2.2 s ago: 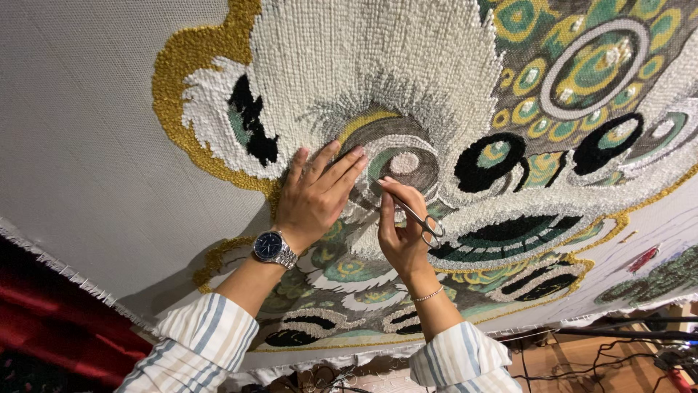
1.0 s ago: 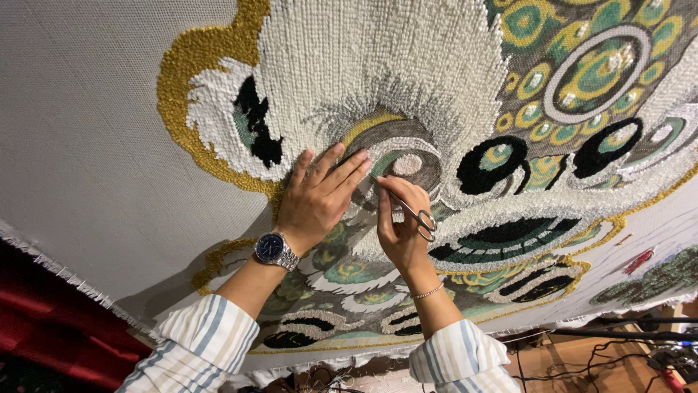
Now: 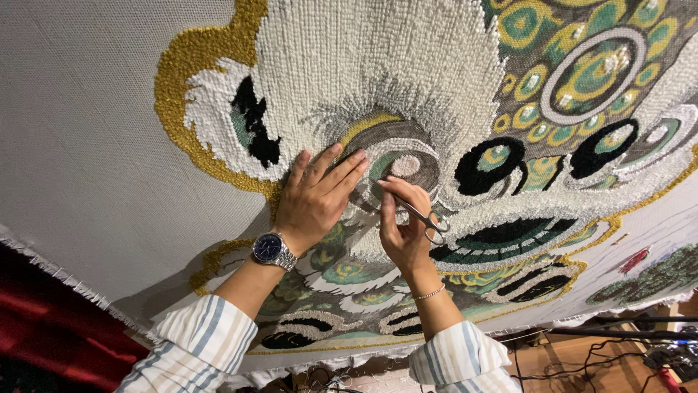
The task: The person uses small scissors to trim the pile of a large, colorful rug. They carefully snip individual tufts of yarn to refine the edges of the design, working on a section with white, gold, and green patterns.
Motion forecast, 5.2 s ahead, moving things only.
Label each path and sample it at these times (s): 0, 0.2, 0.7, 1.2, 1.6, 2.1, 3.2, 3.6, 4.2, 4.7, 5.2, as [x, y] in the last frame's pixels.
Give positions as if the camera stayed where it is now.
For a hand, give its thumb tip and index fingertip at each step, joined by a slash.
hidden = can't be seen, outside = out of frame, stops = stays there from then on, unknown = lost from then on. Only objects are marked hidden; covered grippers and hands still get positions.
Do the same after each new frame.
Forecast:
small silver scissors: [414, 212] [410, 209] [421, 215] [418, 216] [423, 220] [443, 207] [460, 183] [456, 178] stops
left hand: [349, 187]/[366, 163] [348, 187]/[366, 163] [350, 188]/[367, 163] [351, 190]/[367, 164] [351, 192]/[367, 164] [360, 188]/[365, 158] [399, 149]/[404, 127] [398, 150]/[404, 127] [400, 146]/[408, 120] [399, 148]/[407, 123] unknown
right hand: [386, 192]/[386, 184] [382, 191]/[382, 181] [391, 195]/[390, 187] [389, 198]/[389, 191] [391, 199]/[390, 192] [418, 191]/[419, 180] [431, 162]/[435, 151] [427, 159]/[429, 148] stops

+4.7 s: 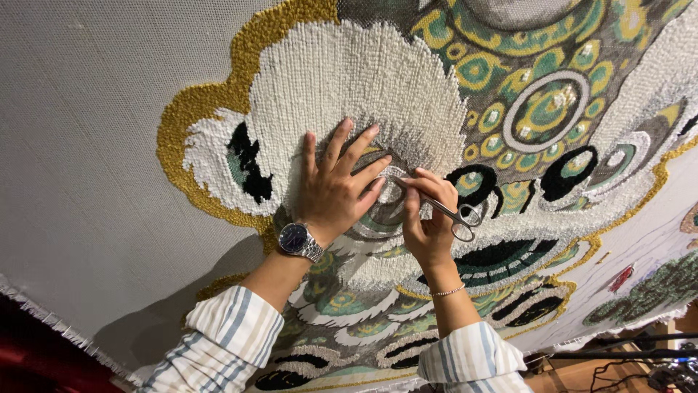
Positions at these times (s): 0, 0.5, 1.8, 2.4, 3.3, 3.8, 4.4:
small silver scissors: [440, 205] [437, 206] [434, 207] [431, 205] [435, 209] [431, 208] [424, 203]

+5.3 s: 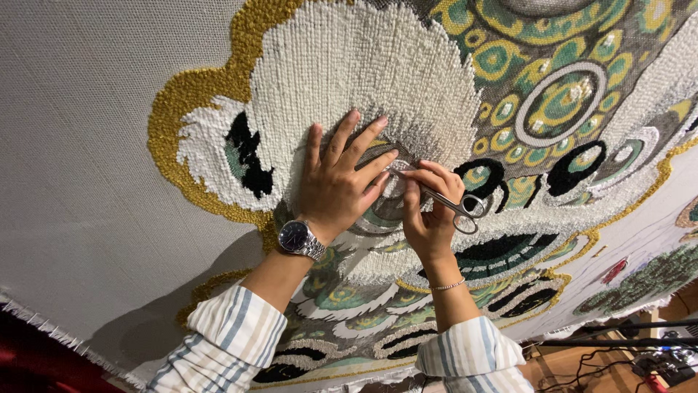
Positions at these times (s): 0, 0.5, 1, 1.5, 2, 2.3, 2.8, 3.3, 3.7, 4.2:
small silver scissors: [442, 199] [446, 204] [448, 205] [435, 200] [439, 199] [445, 204] [431, 199] [433, 200] [444, 209] [420, 207]
left hand: [386, 176]/[391, 155] [385, 176]/[388, 154] [385, 178]/[388, 156] [384, 177]/[388, 154] [385, 177]/[389, 156] [385, 178]/[389, 156] [383, 178]/[389, 156] [383, 179]/[389, 156] [388, 186]/[389, 156] [377, 189]/[389, 157]
right hand: [411, 183]/[410, 174] [413, 185]/[412, 176] [414, 183]/[413, 176] [406, 184]/[405, 175] [408, 185]/[407, 175] [411, 184]/[409, 176] [402, 183]/[400, 174] [404, 184]/[402, 175] [410, 187]/[408, 181] [389, 188]/[387, 180]

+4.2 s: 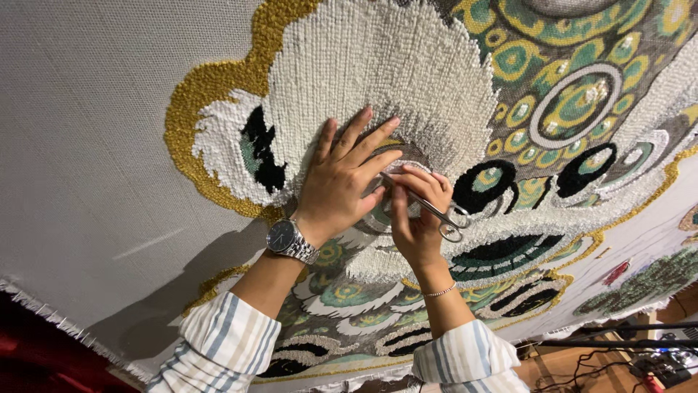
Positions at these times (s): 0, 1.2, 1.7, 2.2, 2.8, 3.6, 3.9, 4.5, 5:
small silver scissors: [430, 207] [478, 206] [471, 198] [470, 193] [464, 190] [477, 194] [467, 188] [473, 191] [474, 194]
left hand: [386, 188]/[399, 156] [403, 182]/[409, 151] [399, 180]/[407, 155] [400, 179]/[410, 155] [401, 176]/[411, 153] [403, 177]/[410, 154] [402, 176]/[409, 152] [403, 178]/[412, 154] [409, 182]/[414, 155]
right hand: [397, 187]/[396, 179] [445, 186]/[445, 172] [437, 179]/[438, 168] [437, 174]/[439, 165] [433, 172]/[433, 163] [442, 174]/[444, 166] [432, 170]/[432, 162] [437, 172]/[440, 165] [442, 175]/[442, 168]

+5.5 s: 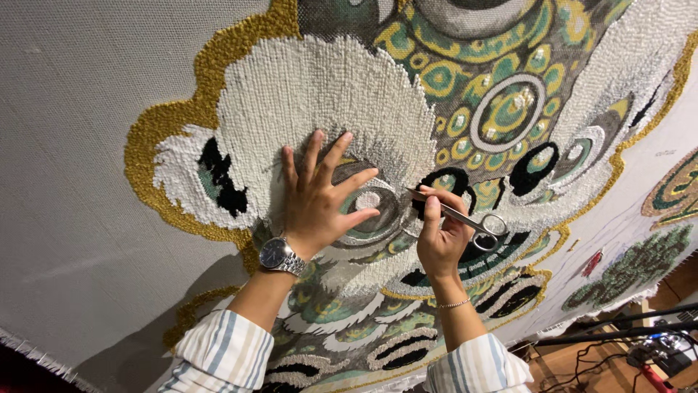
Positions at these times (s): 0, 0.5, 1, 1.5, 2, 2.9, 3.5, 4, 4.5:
small silver scissors: [460, 216] [444, 215] [448, 220] [411, 212] [405, 198] [410, 179] [466, 213] [480, 221] [481, 228]
left hand: [376, 216]/[373, 175] [372, 200]/[371, 177] [367, 207]/[364, 163] [350, 199]/[357, 160] [318, 178]/[336, 157] [325, 190]/[343, 174] [322, 189]/[343, 177] [314, 193]/[318, 161] [301, 210]/[299, 178]
right hand: [433, 199]/[429, 192] [416, 201]/[413, 192] [420, 205]/[418, 198] [382, 202]/[377, 193] [376, 192]/[375, 185] [375, 176]/[373, 173] [447, 201]/[441, 201] [466, 208]/[455, 210] [467, 215]/[456, 215]

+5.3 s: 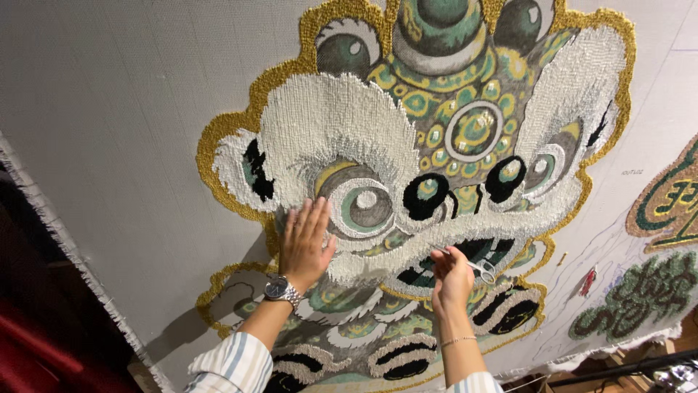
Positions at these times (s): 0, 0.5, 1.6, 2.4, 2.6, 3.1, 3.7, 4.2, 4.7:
small silver scissors: [467, 263] [462, 309] [358, 241] [265, 218] [260, 214] [257, 208] [259, 209] stops
left hand: [334, 236]/[326, 203] [304, 267]/[304, 257] [233, 225]/[223, 216] [249, 215]/[227, 187] [249, 213]/[227, 186] stops
right hand: [455, 251]/[447, 250] [452, 298]/[445, 295] [342, 235]/[346, 231] [252, 213]/[249, 203] [247, 210]/[243, 200] [243, 203]/[237, 193] [247, 202]/[242, 193] stops

